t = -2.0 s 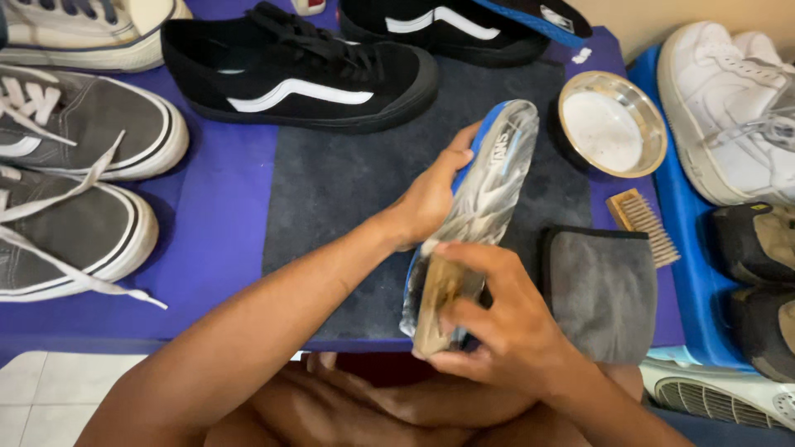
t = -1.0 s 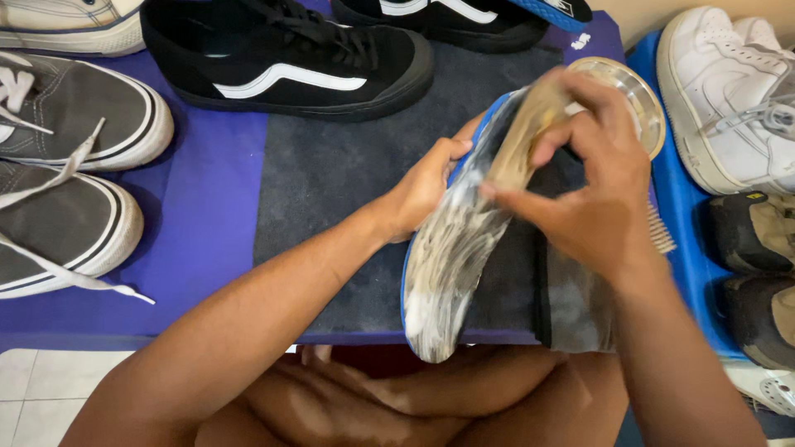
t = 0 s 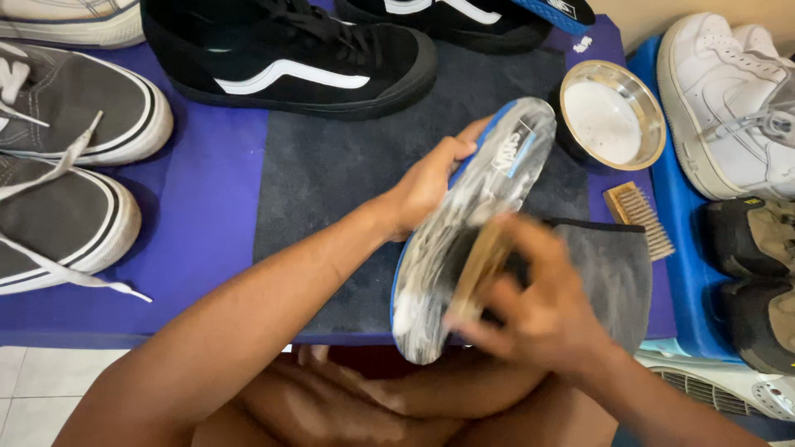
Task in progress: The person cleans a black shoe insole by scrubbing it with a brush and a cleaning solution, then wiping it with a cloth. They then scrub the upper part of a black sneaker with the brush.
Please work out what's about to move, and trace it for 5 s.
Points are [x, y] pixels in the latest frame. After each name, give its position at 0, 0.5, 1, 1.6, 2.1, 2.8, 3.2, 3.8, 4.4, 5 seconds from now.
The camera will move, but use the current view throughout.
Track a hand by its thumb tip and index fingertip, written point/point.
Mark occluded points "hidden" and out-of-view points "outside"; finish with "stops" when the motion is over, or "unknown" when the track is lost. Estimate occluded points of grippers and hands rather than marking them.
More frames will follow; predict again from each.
black insole with blue edge: [460, 223] [458, 234] [451, 239] [458, 236] [458, 238] [456, 234] [454, 235] [468, 208] [464, 222] [462, 228]
wooden brush with black bristles: [479, 273] [528, 188] [491, 217] [498, 255] [532, 180] [481, 278] [472, 294] [437, 289] [458, 338] [469, 343]
left hand: [471, 143]/[511, 118] [474, 152]/[517, 127] [476, 151]/[520, 132] [481, 161]/[517, 133] [477, 158]/[517, 135] [476, 152]/[522, 127] [475, 156]/[519, 130] [464, 144]/[497, 152] [466, 146]/[506, 120] [468, 147]/[505, 122]
right hand: [452, 322]/[483, 283] [484, 216]/[548, 210] [458, 270]/[508, 226] [487, 305]/[518, 257] [483, 221]/[539, 197] [445, 316]/[501, 289] [437, 344]/[494, 302] [407, 349]/[447, 295] [447, 366]/[480, 328] [453, 404]/[488, 350]

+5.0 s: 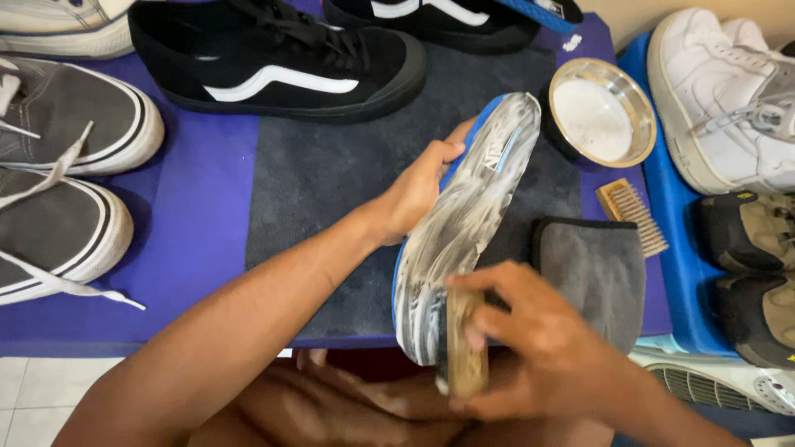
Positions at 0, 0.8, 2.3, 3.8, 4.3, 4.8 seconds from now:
black insole with blue edge: [457, 226] [454, 232] [450, 233] [464, 211] [454, 216] [461, 219]
wooden brush with black bristles: [465, 341] [526, 200] [487, 232] [440, 279] [480, 213] [453, 324]
right hand: [450, 403]/[483, 348] [495, 249]/[542, 212] [458, 286]/[509, 251] [419, 324]/[458, 296] [434, 247]/[478, 239] [448, 385]/[446, 312]

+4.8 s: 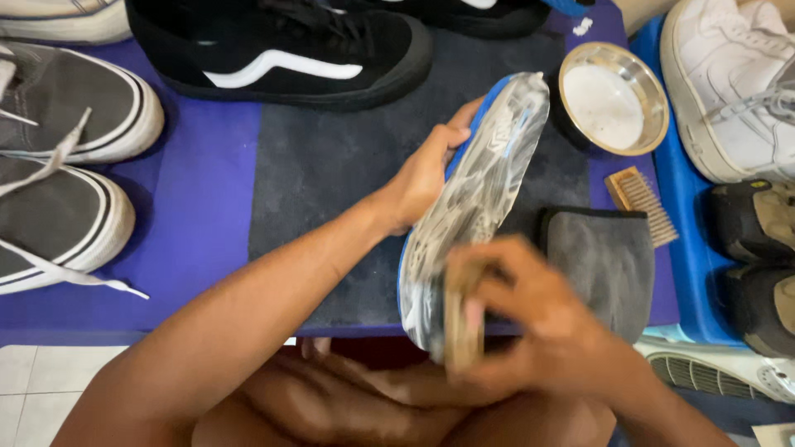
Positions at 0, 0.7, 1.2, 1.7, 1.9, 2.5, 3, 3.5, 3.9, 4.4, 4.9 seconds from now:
black insole with blue edge: [467, 211] [468, 211] [462, 219] [451, 225] [451, 228] [458, 228] [455, 219] [461, 227] [457, 229] [453, 233] [460, 225]
wooden brush with black bristles: [460, 317] [496, 254] [537, 135] [481, 218] [498, 186] [502, 230] [469, 285] [558, 177] [580, 119] [532, 158] [432, 323]
left hand: [462, 129]/[502, 98] [463, 134]/[506, 105] [473, 141]/[514, 124] [470, 137]/[515, 113] [469, 138]/[507, 109] [470, 142]/[515, 119] [469, 136]/[512, 114] [472, 142]/[516, 117] [473, 141]/[516, 120] [471, 148]/[517, 125] [471, 143]/[515, 118]
right hand: [454, 377]/[452, 304] [461, 290]/[499, 278] [485, 188]/[545, 165] [446, 268]/[495, 226] [451, 234]/[504, 205] [480, 278]/[513, 239] [446, 333]/[486, 295] [516, 206]/[573, 191] [526, 164]/[590, 153] [474, 201]/[549, 186] [405, 380]/[457, 345]

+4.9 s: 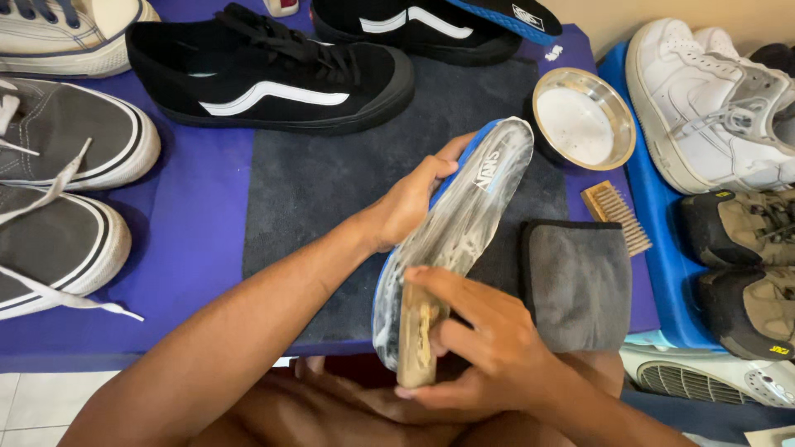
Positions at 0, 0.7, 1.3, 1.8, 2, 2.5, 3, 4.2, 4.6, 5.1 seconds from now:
black insole with blue edge: [445, 238] [446, 229] [437, 218] [435, 221] [434, 222] [437, 225] [429, 241] [432, 216] stops
wooden brush with black bristles: [420, 333] [547, 230] [512, 195] stops
gray cloth with black trim: [576, 286] [576, 286] [576, 286] [576, 286] [594, 309] [686, 145] [450, 143] [459, 307] [414, 297] [472, 254]
left hand: [452, 161]/[493, 137] [442, 148]/[481, 145] [426, 136]/[469, 168] [426, 132]/[468, 167] [427, 133]/[468, 166] [433, 120]/[484, 151] [439, 154]/[467, 160] [427, 114]/[463, 155] [429, 115]/[469, 136] [427, 114]/[468, 131]
right hand: [395, 390]/[444, 354] [599, 245]/[570, 203] [499, 247]/[532, 162] [561, 309]/[563, 221] [580, 307]/[604, 288] [724, 140]/[715, 99] [462, 194]/[471, 109] [467, 296]/[503, 355] [421, 324]/[414, 314] [591, 273]/[559, 245]

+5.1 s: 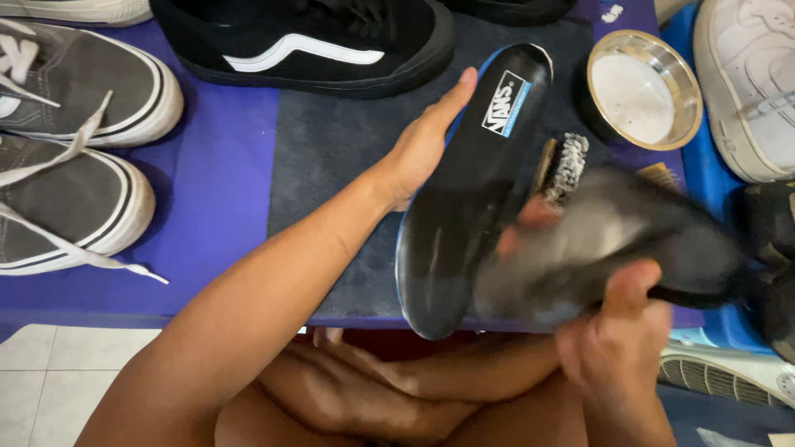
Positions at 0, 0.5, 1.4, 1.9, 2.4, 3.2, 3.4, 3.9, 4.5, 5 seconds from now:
black insole with blue edge: [465, 189] [457, 192] [464, 193] [457, 194] [441, 220] [418, 246] [418, 239] [454, 196] [452, 199] [435, 214]
gray cloth with black trim: [609, 242] [464, 342] [576, 232] [485, 334] [497, 114] [518, 192] [502, 191] [422, 276] [417, 338] [475, 156]
left hand: [471, 75]/[514, 98] [466, 72]/[495, 92] [471, 75]/[517, 101] [468, 70]/[499, 114] [464, 88]/[479, 81] [477, 77]/[508, 134] [473, 77]/[507, 126] [468, 75]/[496, 113] [467, 77]/[488, 116] [466, 78]/[512, 57]
right hand: [646, 264]/[604, 230] [444, 357]/[414, 335] [612, 250]/[550, 280] [476, 366]/[450, 311] [490, 162]/[524, 73] [491, 192]/[526, 128] [474, 178]/[600, 104] [420, 285]/[422, 247] [421, 339]/[414, 314] [473, 138]/[478, 105]

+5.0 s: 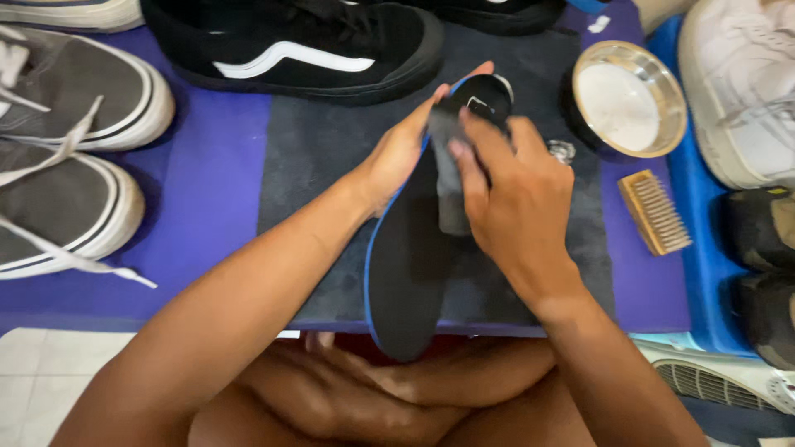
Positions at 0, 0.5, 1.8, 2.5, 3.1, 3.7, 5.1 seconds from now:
black insole with blue edge: [422, 221] [440, 221] [431, 221] [423, 226] [436, 205] [433, 211] [440, 206]
gray cloth with black trim: [452, 164] [487, 156] [510, 190] [452, 172] [434, 385] [411, 363] [447, 375]
left hand: [450, 89]/[494, 69] [451, 101]/[475, 95] [459, 95]/[492, 136] [453, 93]/[480, 125] [453, 85]/[490, 115] [450, 86]/[479, 110] [453, 84]/[487, 109]
right hand: [457, 146]/[461, 115] [493, 130]/[488, 88] [504, 160]/[498, 137] [465, 155]/[468, 127] [426, 342]/[411, 338] [415, 340]/[396, 308] [443, 333]/[414, 311]

